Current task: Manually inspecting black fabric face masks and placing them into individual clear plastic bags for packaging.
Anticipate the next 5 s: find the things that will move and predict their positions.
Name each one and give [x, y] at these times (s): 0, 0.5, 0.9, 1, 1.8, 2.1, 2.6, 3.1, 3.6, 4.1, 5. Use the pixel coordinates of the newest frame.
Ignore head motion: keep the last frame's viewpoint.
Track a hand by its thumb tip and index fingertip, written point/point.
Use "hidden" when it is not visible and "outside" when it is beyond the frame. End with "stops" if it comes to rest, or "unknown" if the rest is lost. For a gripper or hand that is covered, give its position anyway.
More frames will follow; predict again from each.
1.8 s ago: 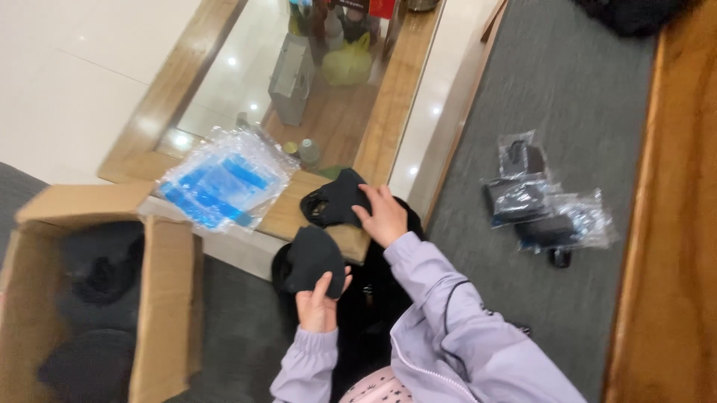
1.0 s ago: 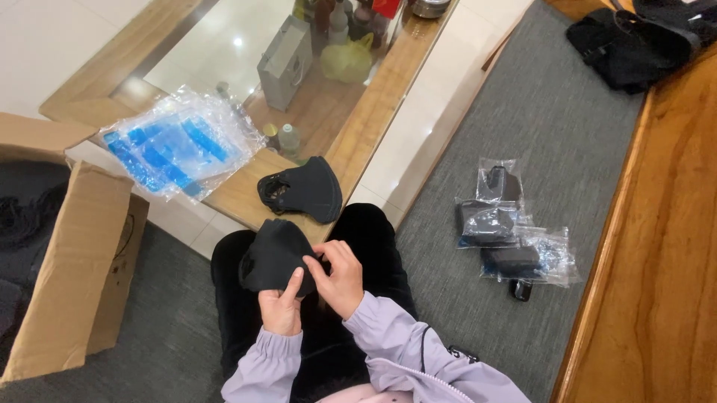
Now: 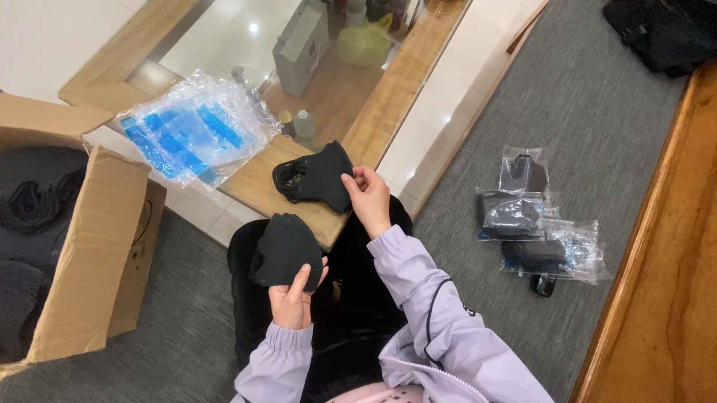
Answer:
small bunch of black face masks: [287, 253] [293, 251] [296, 252] [295, 251] [289, 253] [291, 251] [280, 251] [283, 249] [270, 236] stops
black fabric face mask: hidden hidden hidden hidden [291, 251] [293, 248] [300, 224] [322, 176] [326, 179] stops
left hand: [308, 268]/[298, 249] [310, 268]/[308, 250] [312, 268]/[313, 252] [313, 269]/[312, 253] [309, 269]/[301, 257] [311, 268]/[308, 260] [304, 267]/[306, 257] [301, 268]/[302, 261] [287, 253]/[290, 243] stops
right hand: [344, 177]/[348, 175] [345, 183]/[350, 165] [345, 182]/[347, 170] [345, 182]/[347, 170] [319, 253]/[321, 242] [317, 255]/[321, 249] [327, 217]/[331, 208] [345, 180]/[352, 172] [347, 184]/[355, 169] [348, 182]/[351, 171] [306, 242]/[308, 230]

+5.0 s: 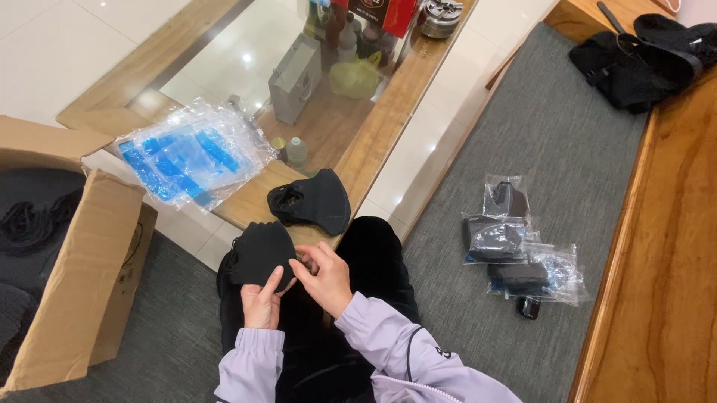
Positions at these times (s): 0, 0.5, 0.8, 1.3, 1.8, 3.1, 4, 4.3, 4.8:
black fabric face mask: [263, 254] [262, 255] [266, 255] [269, 253] [306, 195] [311, 199] stops
right hand: [295, 264]/[298, 251] [290, 269]/[295, 265] [296, 263]/[297, 255] [299, 258]/[298, 254] [330, 200]/[335, 192] [335, 204]/[334, 189] [288, 259]/[294, 246] [284, 266]/[293, 259] [294, 249]/[294, 248]

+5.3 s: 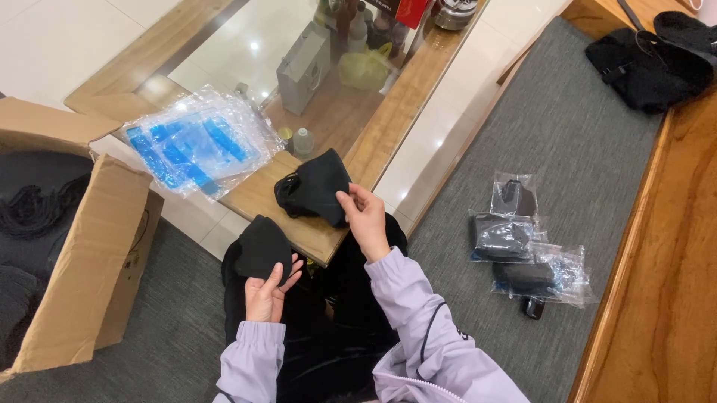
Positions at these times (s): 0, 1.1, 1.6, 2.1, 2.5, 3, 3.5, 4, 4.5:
black fabric face mask: hidden hidden hidden hidden hidden [271, 251] [275, 248] [304, 200] [321, 191]
left hand: [280, 264]/[278, 251] [279, 266]/[284, 254] [282, 267]/[284, 254] [284, 268]/[288, 257] [286, 269]/[288, 258] [288, 272]/[283, 257] [281, 269]/[285, 261] stops
right hand: [341, 194]/[341, 190] [340, 202]/[348, 184] [339, 201]/[348, 185] [341, 202]/[347, 185] [336, 209]/[339, 193] [292, 262]/[299, 253] [306, 250]/[308, 253] [328, 209]/[334, 198] [348, 193]/[353, 180]

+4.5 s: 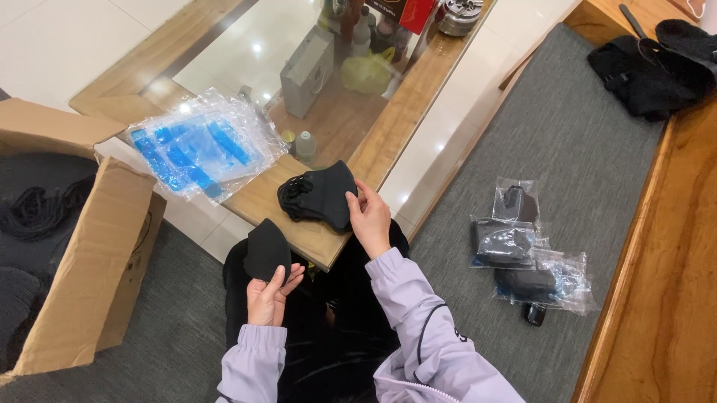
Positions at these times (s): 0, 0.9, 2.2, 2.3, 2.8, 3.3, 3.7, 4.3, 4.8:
stack of black face masks: [318, 197] [318, 197] [318, 197] [318, 197] [320, 197] [325, 217] [327, 229] [282, 239] [265, 244]
small bunch of black face masks: [267, 251] [267, 251] [289, 222] [305, 200] hidden hidden hidden hidden hidden
left hand: [280, 269]/[289, 267] [279, 269]/[288, 268] [291, 267]/[288, 255] [291, 268]/[288, 254] [289, 268]/[287, 253] [278, 266]/[277, 254] [299, 248]/[280, 225] [308, 245]/[303, 202] [306, 245]/[300, 203]
right hand: [350, 196]/[355, 183] [343, 202]/[352, 182] [314, 227]/[318, 214] [333, 207]/[335, 200] [337, 202]/[358, 182] [336, 225]/[356, 208] [339, 240]/[359, 224] [311, 243]/[323, 212] [314, 245]/[313, 204]

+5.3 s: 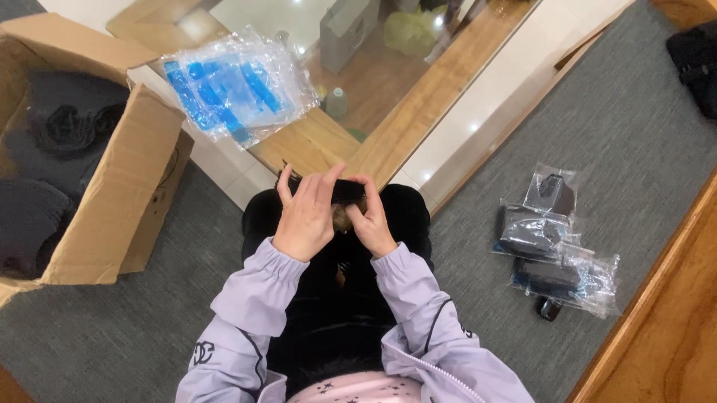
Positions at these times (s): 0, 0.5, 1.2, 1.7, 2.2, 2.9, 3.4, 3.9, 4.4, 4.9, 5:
stack of black face masks: [339, 191] [338, 184] [327, 197] [339, 180] [358, 182] [329, 148] [407, 157] [372, 184] [366, 195] [368, 196] [367, 189]
clear plastic bag with blue print: hidden hidden hidden [228, 87] [292, 131] [233, 131] [312, 170] [304, 167] [303, 162] [319, 161] [323, 165]
left hand: [330, 205]/[341, 162] [323, 199]/[291, 166] [294, 185]/[311, 174] [247, 137]/[249, 124] [262, 173]/[276, 155] [221, 159]/[216, 145] [265, 206]/[289, 190] [340, 191]/[335, 186] [335, 186]/[335, 183] [350, 196]/[351, 196] [356, 202]/[355, 200]
right hand: [343, 209]/[340, 182] [351, 198]/[355, 178] [333, 208]/[337, 186] [345, 185]/[350, 179] [364, 186]/[370, 179] [331, 152]/[340, 149] [412, 161]/[416, 162] [376, 187]/[381, 183] [368, 199]/[371, 194] [368, 199]/[370, 192] [372, 191]/[373, 184]

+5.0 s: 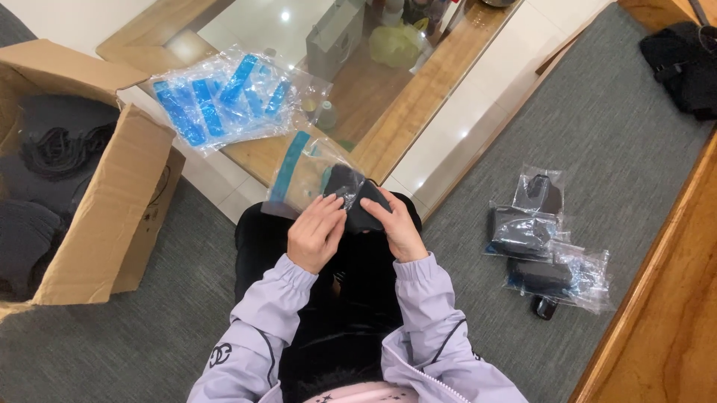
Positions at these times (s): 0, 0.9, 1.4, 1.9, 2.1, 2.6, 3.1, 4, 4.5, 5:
stack of black face masks: [354, 198] [352, 197] [345, 205] [352, 200] [353, 201] [359, 199] [387, 185] [363, 196] [345, 205] [339, 209]
clear plastic bag with blue print: [310, 177] [278, 181] [294, 172] [276, 168] [294, 172] [284, 172] stops
left hand: [345, 212]/[344, 210] [313, 207]/[303, 174] [320, 178]/[316, 180] [304, 176]/[303, 175] [322, 184]/[321, 182] [301, 177]/[301, 168] [342, 195]/[340, 182] [318, 189]/[308, 176] [306, 203]/[306, 202] [310, 201]/[309, 198]
right hand: [361, 200]/[362, 193] [356, 195]/[362, 190] [351, 203]/[357, 201] [356, 199]/[369, 194] [353, 202]/[367, 191] [363, 201]/[370, 192] [385, 193]/[403, 180] [362, 198]/[374, 191] [342, 205]/[355, 198] [333, 210]/[349, 200]

